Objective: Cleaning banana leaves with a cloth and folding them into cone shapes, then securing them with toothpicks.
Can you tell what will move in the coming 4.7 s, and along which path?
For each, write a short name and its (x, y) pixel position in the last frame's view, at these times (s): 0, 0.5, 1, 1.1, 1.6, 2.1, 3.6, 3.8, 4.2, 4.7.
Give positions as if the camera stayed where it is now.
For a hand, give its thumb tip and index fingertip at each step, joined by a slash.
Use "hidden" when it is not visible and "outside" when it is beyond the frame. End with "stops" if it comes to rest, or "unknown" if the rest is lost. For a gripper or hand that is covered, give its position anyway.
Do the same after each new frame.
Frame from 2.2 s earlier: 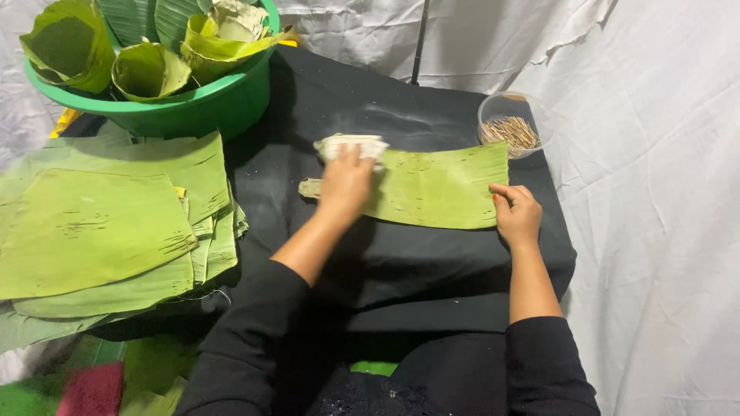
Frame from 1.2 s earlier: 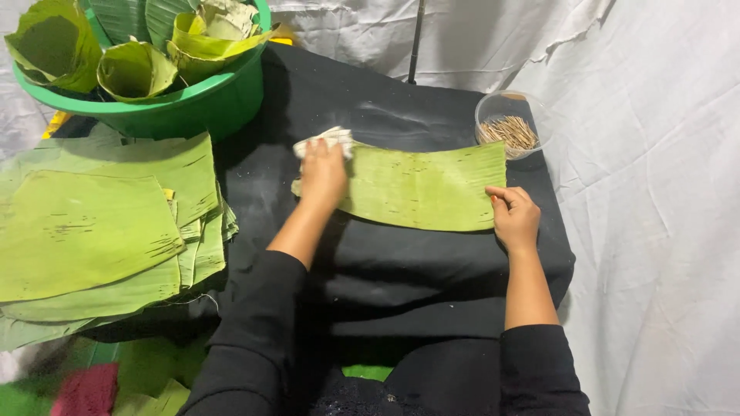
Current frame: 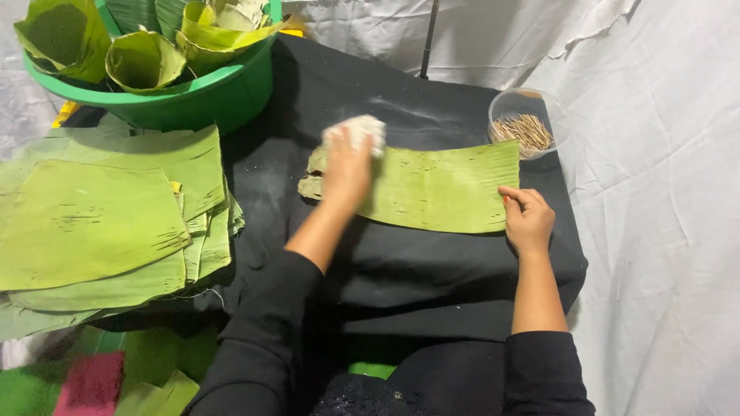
banana leaf strip with a torn end: (421, 190) (421, 189) (423, 184) (429, 183) (426, 190) (421, 192) (442, 207) (443, 197) (435, 198) (431, 195)
white checked cloth: (355, 141) (392, 189) (335, 180) (327, 180) (256, 174) (254, 181) (254, 181) (254, 181) (254, 181) (260, 181)
left hand: (361, 158)/(369, 136) (419, 213)/(411, 187) (358, 199)/(355, 178) (346, 194)/(347, 177) (295, 178)/(280, 165) (325, 203)/(344, 185) (322, 184)/(328, 179) (339, 164)/(340, 161) (333, 162)/(329, 158) (293, 210)/(283, 176)
right hand: (508, 200)/(499, 189) (509, 200)/(501, 189) (511, 197)/(506, 186) (517, 197)/(514, 184) (518, 198)/(516, 188) (512, 204)/(511, 190) (590, 198)/(591, 195) (565, 184)/(571, 178) (523, 211)/(533, 200) (523, 210)/(519, 199)

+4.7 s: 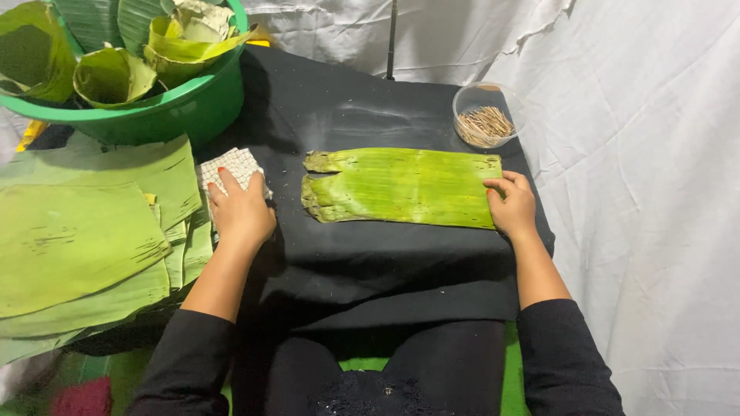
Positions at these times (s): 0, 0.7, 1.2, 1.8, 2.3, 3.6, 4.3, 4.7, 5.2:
white checked cloth: (234, 180) (230, 174) (327, 133) (374, 181) (306, 173) (400, 180) (318, 156) (395, 190) (300, 179)
left hand: (269, 210)/(256, 178) (250, 178)/(258, 169) (323, 165)/(344, 138) (400, 199)/(389, 178) (323, 177)/(319, 169) (417, 197)/(412, 176) (336, 174)/(331, 154) (417, 211)/(407, 187) (320, 193)/(311, 174)

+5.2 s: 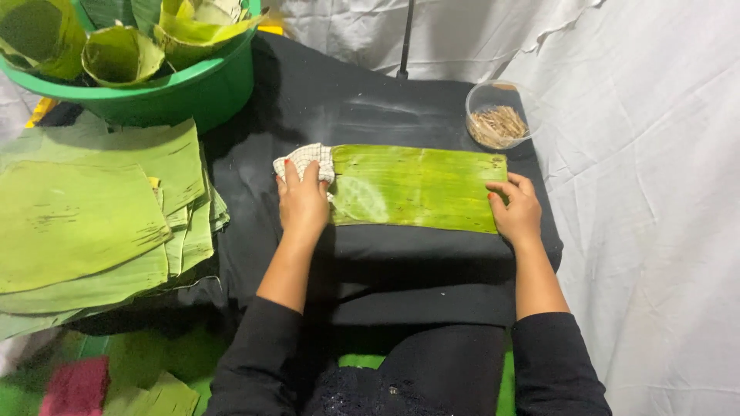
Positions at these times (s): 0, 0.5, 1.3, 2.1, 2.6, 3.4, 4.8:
white checked cloth: (305, 170) (403, 197) (393, 193) (482, 188) (404, 165) (382, 188) (482, 174)
left hand: (326, 186)/(318, 165) (419, 209)/(413, 184) (317, 162)/(300, 160) (310, 173)/(307, 178) stops
right hand: (491, 195)/(488, 186) (490, 197)/(487, 187) (368, 203)/(380, 176) (481, 190)/(477, 180) (393, 170)/(389, 152) (371, 198)/(368, 175) (472, 174)/(469, 161)

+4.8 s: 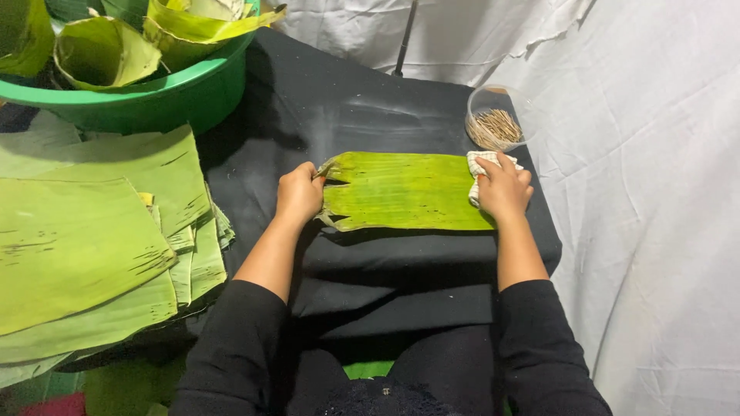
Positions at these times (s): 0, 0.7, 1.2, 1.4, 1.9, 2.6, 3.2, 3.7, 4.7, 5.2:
banana leaf strip with a torn end: (416, 191) (419, 191) (420, 192) (424, 196) (418, 196) (416, 188) (424, 174) (431, 182) (425, 161) (407, 176)
white checked cloth: (493, 177) (476, 199) (495, 203) (495, 204) (497, 204) (529, 203) (537, 204) stops
left hand: (321, 182)/(318, 186) (320, 182)/(317, 187) (320, 168)/(309, 156) (362, 196)/(360, 173) (370, 244)/(377, 199) (358, 200)/(362, 198) (335, 177)/(342, 173) (317, 182)/(329, 176) (326, 139)/(308, 115) (322, 166)/(306, 140)
right hand: (482, 177)/(477, 164) (461, 202)/(458, 184) (477, 205)/(478, 186) (477, 207)/(479, 187) (483, 207)/(480, 188) (522, 204)/(517, 185) (510, 223)/(516, 183) (532, 183)/(534, 179) (521, 142)/(522, 146) (487, 178)/(507, 151)

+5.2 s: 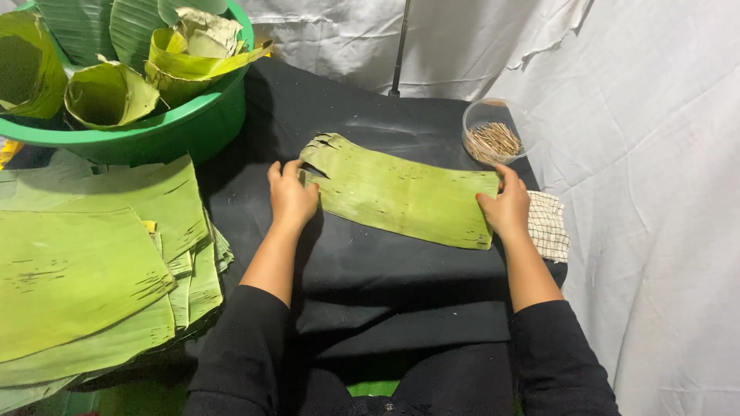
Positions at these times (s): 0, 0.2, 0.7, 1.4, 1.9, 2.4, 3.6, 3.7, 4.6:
banana leaf strip with a torn end: (399, 195) (399, 196) (390, 201) (386, 205) (391, 208) (391, 201) (395, 205) (396, 205) (413, 208)
left hand: (315, 188)/(300, 164) (307, 181)/(289, 159) (303, 183)/(280, 159) (299, 181)/(303, 171) (325, 186)/(308, 173) (318, 180)/(311, 175) (355, 203)/(359, 164) (353, 203)/(367, 170) (362, 216)/(379, 190)
right hand: (481, 196)/(500, 168) (480, 198)/(487, 174) (477, 213)/(482, 197) (475, 222)/(470, 202) (474, 233)/(465, 206) (470, 231)/(465, 207) (462, 240)/(458, 212) (460, 237)/(456, 213) (448, 157)/(432, 167)

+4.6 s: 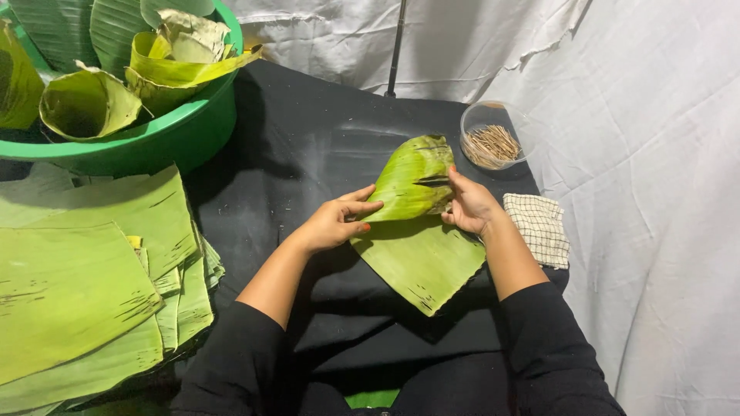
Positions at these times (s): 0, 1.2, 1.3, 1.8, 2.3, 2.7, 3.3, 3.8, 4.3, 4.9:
banana leaf strip with a torn end: (416, 217) (413, 216) (413, 217) (414, 217) (412, 215) (412, 207) (418, 185) (403, 186) (398, 187) (397, 189)
left hand: (365, 228)/(382, 200) (372, 228)/(380, 195) (373, 225)/(377, 195) (372, 222)/(372, 188) (383, 299)/(425, 246) (387, 262)/(423, 221) (384, 217)/(396, 198) (360, 193)/(362, 206) (362, 193)/(361, 215) (351, 193)/(356, 191)
right hand: (450, 163)/(434, 174) (447, 176)/(450, 161) (448, 177)/(464, 149) (438, 195)/(440, 187) (444, 182)/(447, 170) (445, 178)/(455, 159) (450, 187)/(443, 176) (437, 201)/(439, 193) (436, 199)/(440, 203) (437, 187)/(466, 145)

